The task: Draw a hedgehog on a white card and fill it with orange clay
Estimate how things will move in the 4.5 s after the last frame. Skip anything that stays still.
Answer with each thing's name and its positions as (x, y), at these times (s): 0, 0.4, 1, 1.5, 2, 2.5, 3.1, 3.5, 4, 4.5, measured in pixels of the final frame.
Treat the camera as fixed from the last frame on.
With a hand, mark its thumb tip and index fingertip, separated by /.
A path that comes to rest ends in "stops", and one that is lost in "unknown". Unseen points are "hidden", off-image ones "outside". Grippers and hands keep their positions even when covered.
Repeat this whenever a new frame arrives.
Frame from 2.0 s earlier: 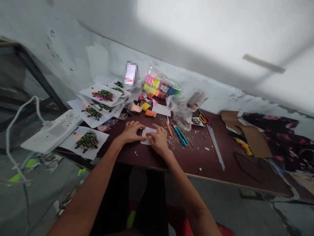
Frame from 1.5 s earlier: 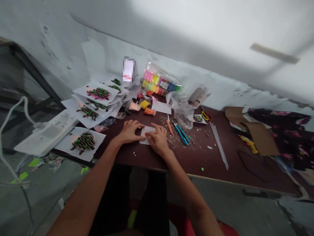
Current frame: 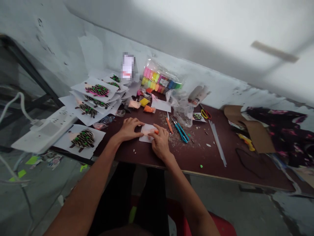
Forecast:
right hand: (154, 139)/(148, 135) (151, 137)/(147, 135) (151, 139)/(147, 135) (151, 139)/(146, 137) (151, 138)/(148, 136) (151, 138)/(148, 136) (153, 135)/(153, 136) (148, 139)/(148, 136) stops

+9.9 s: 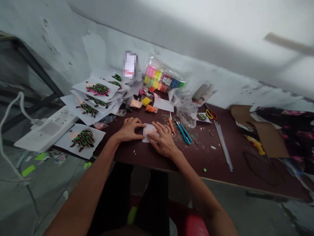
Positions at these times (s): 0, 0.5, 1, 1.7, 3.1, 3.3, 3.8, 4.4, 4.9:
left hand: (145, 137)/(147, 126) (141, 127)/(147, 122) (147, 138)/(148, 127) stops
right hand: (150, 140)/(148, 135) (149, 145)/(148, 139) (153, 143)/(150, 140) (152, 141)/(151, 137) (150, 134)/(151, 135) (150, 133)/(151, 135) (160, 131)/(157, 130) (150, 134)/(150, 135) (150, 133)/(151, 134)

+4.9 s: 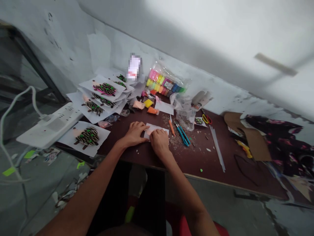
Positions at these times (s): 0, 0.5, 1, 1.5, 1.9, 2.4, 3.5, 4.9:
small lump of orange clay: hidden (160, 133) (153, 125) (152, 123) hidden hidden hidden hidden
left hand: (148, 138)/(150, 128) (148, 134)/(150, 126) (155, 121)/(154, 125) (153, 121)/(151, 120) (145, 124)/(146, 120) (148, 136)/(149, 126) stops
right hand: (151, 134)/(152, 135) (165, 134)/(160, 133) (156, 124)/(154, 127) (153, 123)/(149, 123) (156, 132)/(153, 134) (154, 136)/(147, 134) (149, 133)/(149, 135) (154, 136)/(148, 133)

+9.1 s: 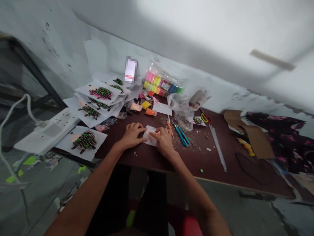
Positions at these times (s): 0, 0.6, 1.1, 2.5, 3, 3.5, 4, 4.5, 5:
left hand: (146, 138)/(147, 130) (146, 138)/(148, 130) (146, 138)/(148, 130) (145, 139)/(147, 130) (145, 139)/(147, 131) (145, 140)/(147, 130) (144, 135)/(146, 129) (147, 124)/(146, 122) (147, 125)/(146, 123)
right hand: (154, 136)/(147, 133) (157, 137)/(149, 134) (156, 139)/(148, 136) (156, 137)/(151, 133) (155, 139)/(148, 135) (152, 137)/(147, 132) (161, 131)/(155, 124) (162, 123)/(161, 124) (152, 131)/(150, 131)

